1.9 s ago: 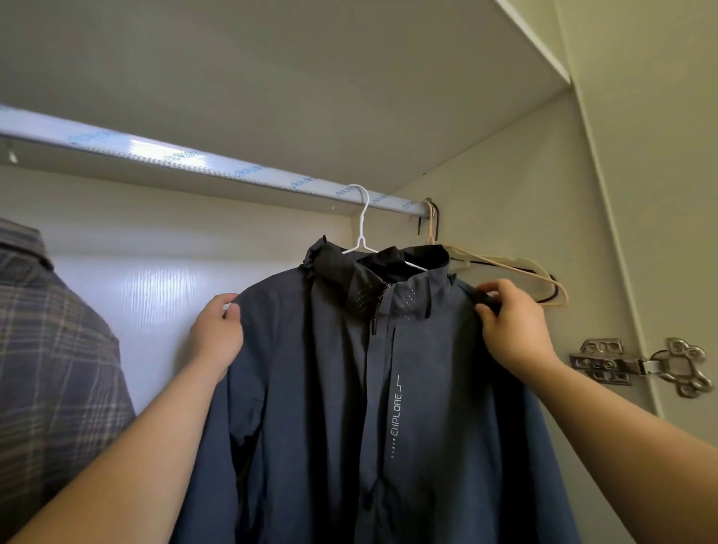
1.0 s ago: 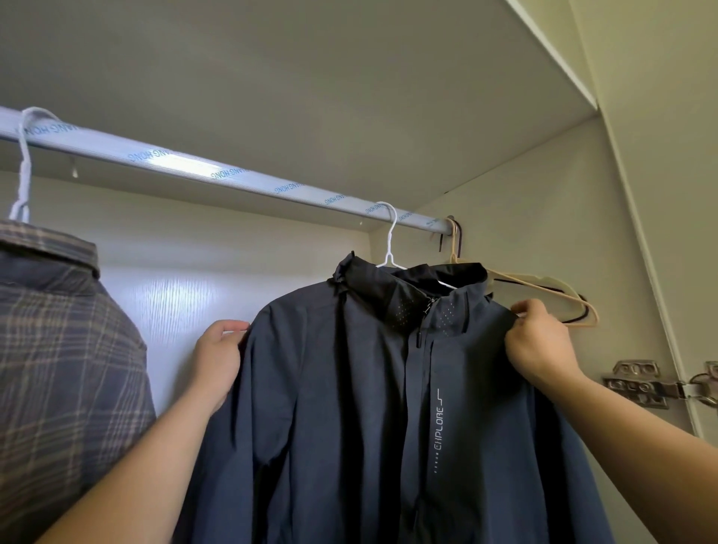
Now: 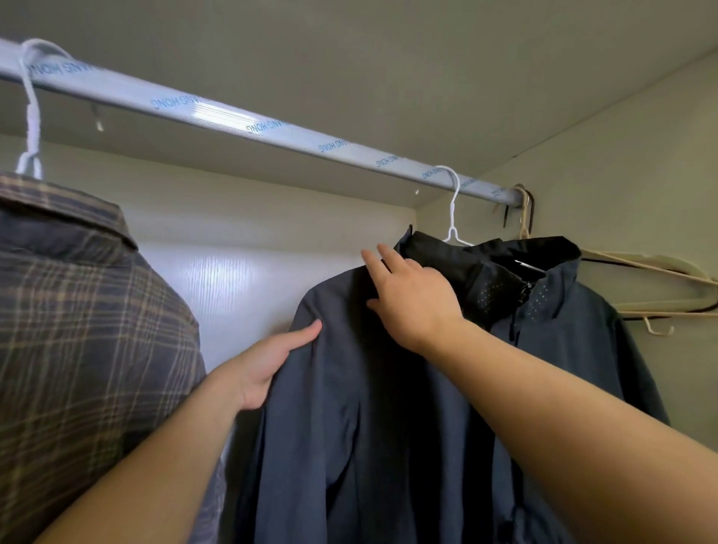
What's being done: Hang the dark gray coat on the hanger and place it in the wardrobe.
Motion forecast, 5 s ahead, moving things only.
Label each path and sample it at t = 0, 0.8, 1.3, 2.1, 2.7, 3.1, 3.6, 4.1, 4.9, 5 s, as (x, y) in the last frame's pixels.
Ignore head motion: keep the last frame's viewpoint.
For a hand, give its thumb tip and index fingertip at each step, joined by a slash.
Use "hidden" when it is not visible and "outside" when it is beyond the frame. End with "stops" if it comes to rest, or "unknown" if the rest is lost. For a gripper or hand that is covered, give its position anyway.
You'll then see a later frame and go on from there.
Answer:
dark gray coat: (438, 415) (449, 417) (467, 418) (478, 413) (439, 406) (446, 412) (436, 421) (433, 411) (438, 425) (442, 421)
white hanger: (452, 233) (455, 233) (458, 233) (454, 231) (435, 230) (436, 230) (433, 231) (440, 205) (438, 231) (437, 229)
left hand: (325, 318)/(343, 343) (336, 284)/(348, 280) (370, 314)/(350, 280) (374, 275)/(375, 261) (319, 262)/(323, 280) (315, 279)/(323, 287) (282, 303)/(281, 294) (258, 250)/(260, 245) (329, 286)/(316, 275) (327, 284)/(317, 274)
right hand: (370, 296)/(368, 246) (379, 297)/(374, 268) (398, 304)/(387, 285) (604, 285)/(587, 280) (540, 257)/(525, 259) (545, 264)/(537, 271) (574, 286)/(566, 291) (592, 275)/(580, 284) (613, 326)/(614, 316) (632, 311)/(619, 306)

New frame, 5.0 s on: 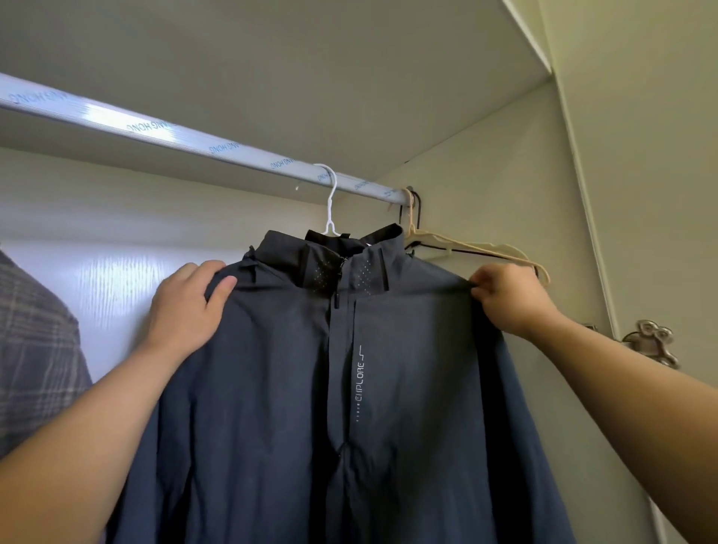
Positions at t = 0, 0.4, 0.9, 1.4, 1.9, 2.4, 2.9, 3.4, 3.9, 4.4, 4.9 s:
dark gray coat: (337, 393) (343, 385) (328, 381) (330, 382) (345, 384) (348, 384) (349, 386) (347, 394) (353, 391) (359, 399) (365, 405)
left hand: (228, 279)/(220, 269) (212, 292)/(230, 277) (207, 302)/(192, 295) (199, 266)/(200, 271) (217, 275)/(226, 284) (183, 291)/(178, 337) (235, 268)/(230, 298) (219, 290)/(222, 299) (210, 317)/(219, 301) (206, 330)/(222, 315) (235, 281)/(253, 285)
right hand: (479, 289)/(472, 286) (447, 270)/(437, 250) (427, 262)/(421, 264) (434, 258)/(426, 267) (439, 253)/(432, 260) (444, 253)/(440, 267) (425, 246)/(423, 258) (473, 295)/(459, 263) (486, 278)/(474, 282) (468, 270)/(450, 259) (442, 246)/(441, 250)

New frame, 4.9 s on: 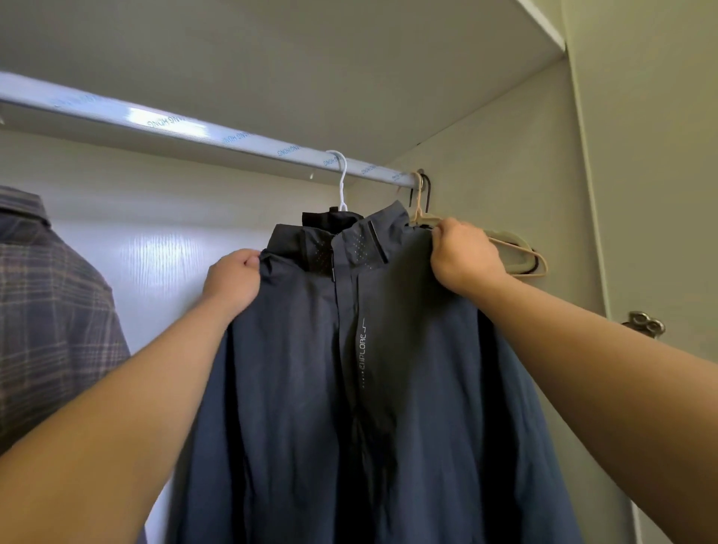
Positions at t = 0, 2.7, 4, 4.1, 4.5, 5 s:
dark gray coat: (359, 376) (381, 319) (351, 328) (349, 325) (355, 339) (359, 315)
white hanger: (342, 205) (338, 222) (340, 220) (337, 218) (332, 228) (330, 214)
left hand: (247, 260)/(264, 263) (242, 242)/(253, 237) (183, 274)/(194, 277) (178, 268)/(194, 270) (189, 282)/(197, 293) (280, 222)/(294, 226)
right hand: (438, 232)/(440, 235) (431, 229)/(432, 241) (491, 248)/(479, 247) (494, 244)/(479, 242) (479, 252)/(461, 257) (431, 232)/(434, 250)

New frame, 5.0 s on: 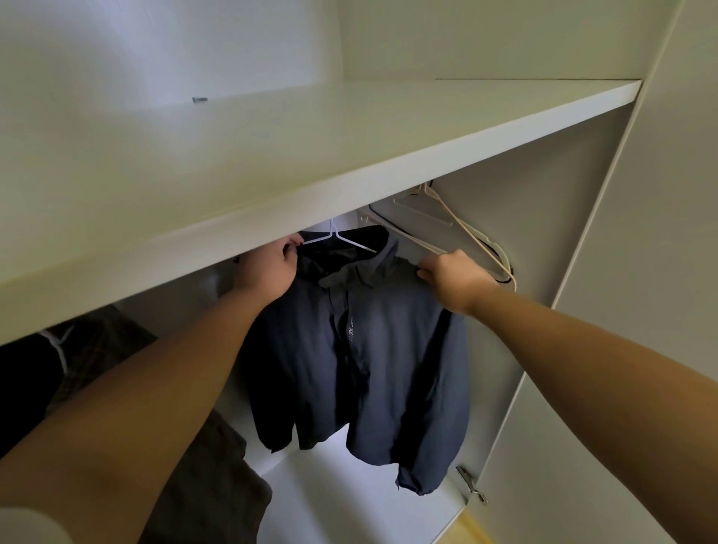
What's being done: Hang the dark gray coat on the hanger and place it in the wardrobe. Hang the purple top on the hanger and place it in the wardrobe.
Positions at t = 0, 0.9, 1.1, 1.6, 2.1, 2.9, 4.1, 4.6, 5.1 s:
dark gray coat: (359, 353) (382, 379) (389, 384) (389, 384) (342, 383) (228, 365) stops
white hanger: (333, 233) (332, 205) (333, 226) (324, 203) (212, 224) (150, 306) hidden hidden hidden
peach hanger: (451, 227) (451, 227) (451, 227) (451, 227) (451, 227) (451, 227) (432, 221) (415, 230) (566, 436)
left hand: (288, 248)/(300, 242) (382, 231)/(355, 233) (378, 250)/(365, 260) (328, 205)/(322, 214) (218, 246)/(222, 245) (381, 269)/(382, 280) (452, 214)/(461, 231) (469, 220)/(475, 237) (580, 405)/(590, 420)
right hand: (424, 269)/(424, 276) (414, 293)/(419, 300) (416, 296)/(421, 302) (400, 327)/(406, 324) (299, 408)/(311, 414) (403, 336)/(394, 352) (522, 285)/(514, 273) (552, 301)/(548, 272) outside

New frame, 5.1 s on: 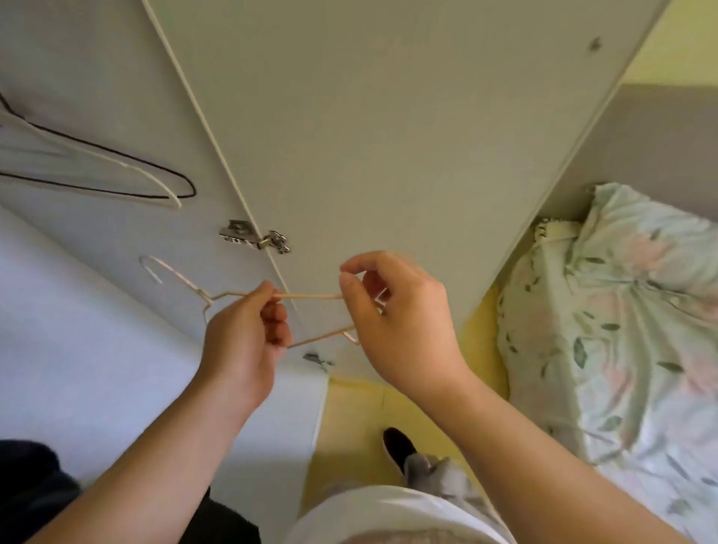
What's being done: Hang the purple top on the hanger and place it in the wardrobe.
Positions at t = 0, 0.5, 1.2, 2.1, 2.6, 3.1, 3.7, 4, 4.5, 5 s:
peach hanger: (280, 316) (632, 495) outside outside outside outside hidden hidden hidden hidden
left hand: (272, 286)/(279, 296) (613, 457)/(626, 474) outside outside outside outside unknown
right hand: (349, 275)/(345, 274) outside outside outside outside outside unknown

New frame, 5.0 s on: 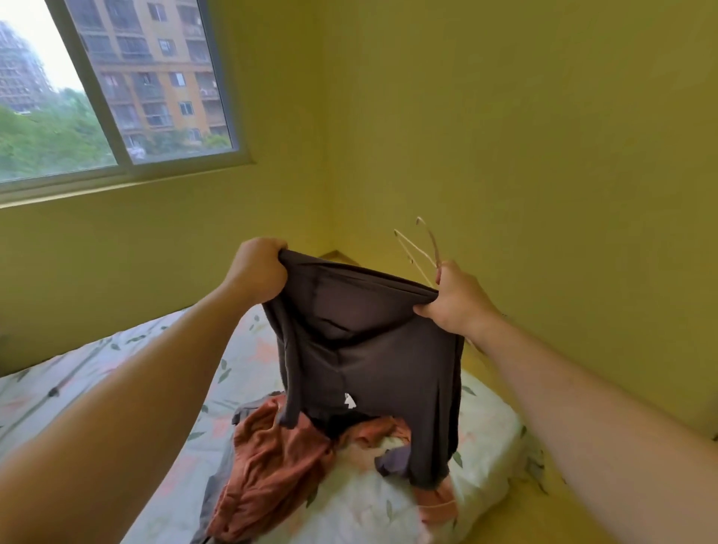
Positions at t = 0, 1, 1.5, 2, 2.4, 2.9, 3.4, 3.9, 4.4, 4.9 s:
peach hanger: (432, 275) (408, 432) (400, 430) (378, 419) (364, 390) (367, 391) (351, 385) (363, 412) (376, 416) (337, 373)
purple top: (365, 353) (365, 490) (376, 454) (342, 428) (347, 414) (348, 413) (347, 404) (364, 409) (354, 426) (325, 397)
left hand: (261, 269)/(276, 270) (308, 417)/(299, 413) (355, 423)/(360, 405) (387, 356)/(373, 352) (367, 328)/(354, 327) (380, 348)/(367, 310) (357, 343)/(336, 353) (373, 369)/(382, 328) (377, 363)/(372, 358) (362, 330)/(335, 328)
right hand: (413, 305)/(435, 283) (397, 389)/(414, 426) (384, 388)/(389, 385) (391, 359)/(382, 372) (366, 420)/(369, 426) (405, 314)/(417, 328) (421, 372)/(435, 378) (395, 312)/(406, 337) (376, 343)/(391, 356) (417, 352)/(423, 367)

